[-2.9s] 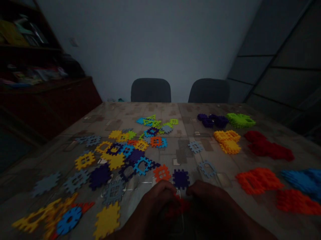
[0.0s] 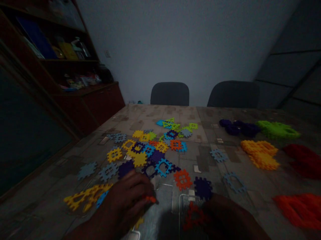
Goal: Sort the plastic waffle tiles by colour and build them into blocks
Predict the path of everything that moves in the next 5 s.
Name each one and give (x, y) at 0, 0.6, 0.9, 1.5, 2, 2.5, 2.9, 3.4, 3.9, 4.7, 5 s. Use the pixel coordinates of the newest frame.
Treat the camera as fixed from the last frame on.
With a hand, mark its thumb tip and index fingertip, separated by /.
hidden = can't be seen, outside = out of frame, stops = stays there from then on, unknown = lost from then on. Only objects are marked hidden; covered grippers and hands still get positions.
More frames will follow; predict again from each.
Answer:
orange triangular tile: (150, 199) (198, 209) (197, 211) (193, 211) hidden hidden hidden hidden hidden hidden hidden
orange triangular tile: (153, 143) (153, 143) (153, 143) (153, 143) (153, 144) (152, 145) (152, 146) (159, 143) (198, 203) (197, 209) (197, 211)
left hand: (152, 196)/(156, 201) outside/(207, 237) (187, 213)/(192, 205) (183, 227)/(192, 218) (158, 146)/(158, 145) (158, 144)/(154, 143) (156, 146)/(151, 144) (156, 141)/(154, 144) (189, 206)/(197, 208) (189, 199)/(195, 202) (192, 195)/(198, 198)
right hand: (209, 221)/(201, 216) (210, 219)/(199, 212) (208, 215)/(200, 210) (206, 224)/(201, 217) (207, 217)/(197, 207) (209, 218)/(197, 211) (208, 221)/(197, 210) (207, 215)/(200, 206) (208, 211)/(201, 196) (212, 205)/(203, 199) (213, 208)/(203, 204)

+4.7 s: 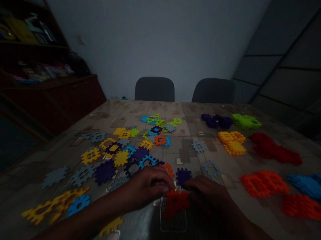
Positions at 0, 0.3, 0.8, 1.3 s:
orange triangular tile: (176, 199) (176, 200) (172, 198) (169, 205)
left hand: (169, 190)/(174, 192) (172, 186)/(178, 188) (160, 218)/(166, 209) (158, 225)/(164, 211)
right hand: (191, 192)/(183, 188) (191, 194)/(183, 192) (179, 207)/(177, 205) (177, 213)/(166, 198)

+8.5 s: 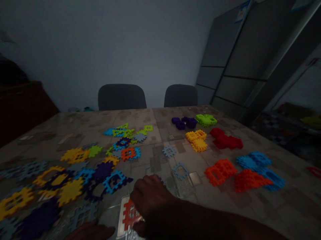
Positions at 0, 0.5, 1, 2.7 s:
orange square window tile: (131, 213) (136, 217) (133, 218) (135, 196)
orange square window tile: (128, 154) (128, 154) (128, 154) (151, 189)
right hand: (131, 228)/(134, 204) (138, 224)/(135, 206) (134, 211)/(130, 207) (152, 204)/(149, 183)

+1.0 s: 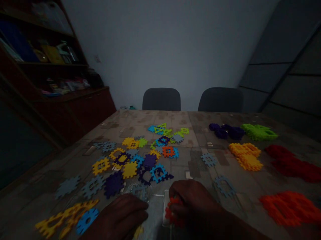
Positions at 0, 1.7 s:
orange square window tile: (175, 211) (178, 192)
orange square window tile: (168, 151) (194, 192)
right hand: (175, 206)/(172, 200) (194, 207)/(191, 185)

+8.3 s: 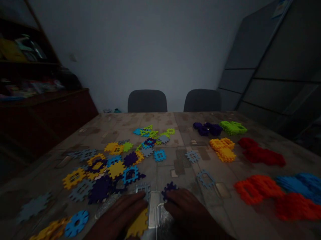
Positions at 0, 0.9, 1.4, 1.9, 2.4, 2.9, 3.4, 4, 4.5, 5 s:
solid yellow square tile: hidden (142, 232) (146, 226) (149, 224) outside (155, 235) (151, 234) (156, 229) (157, 236) hidden
solid yellow square tile: (116, 169) (117, 169) (117, 169) (132, 200) (146, 229) (155, 225) (151, 225) (155, 221) (156, 230) hidden
grey square window tile: hidden (148, 198) (148, 198) (148, 198) (148, 198) (148, 198) (148, 198) (145, 197) (142, 194) (143, 193)
right hand: (174, 218)/(165, 204) (149, 224)/(145, 219) (141, 221)/(151, 218) (158, 220)/(162, 214) (165, 222)/(162, 220) (164, 214)/(161, 212) (164, 221)/(160, 215) (167, 215)/(167, 218) (163, 220)/(161, 221) unknown

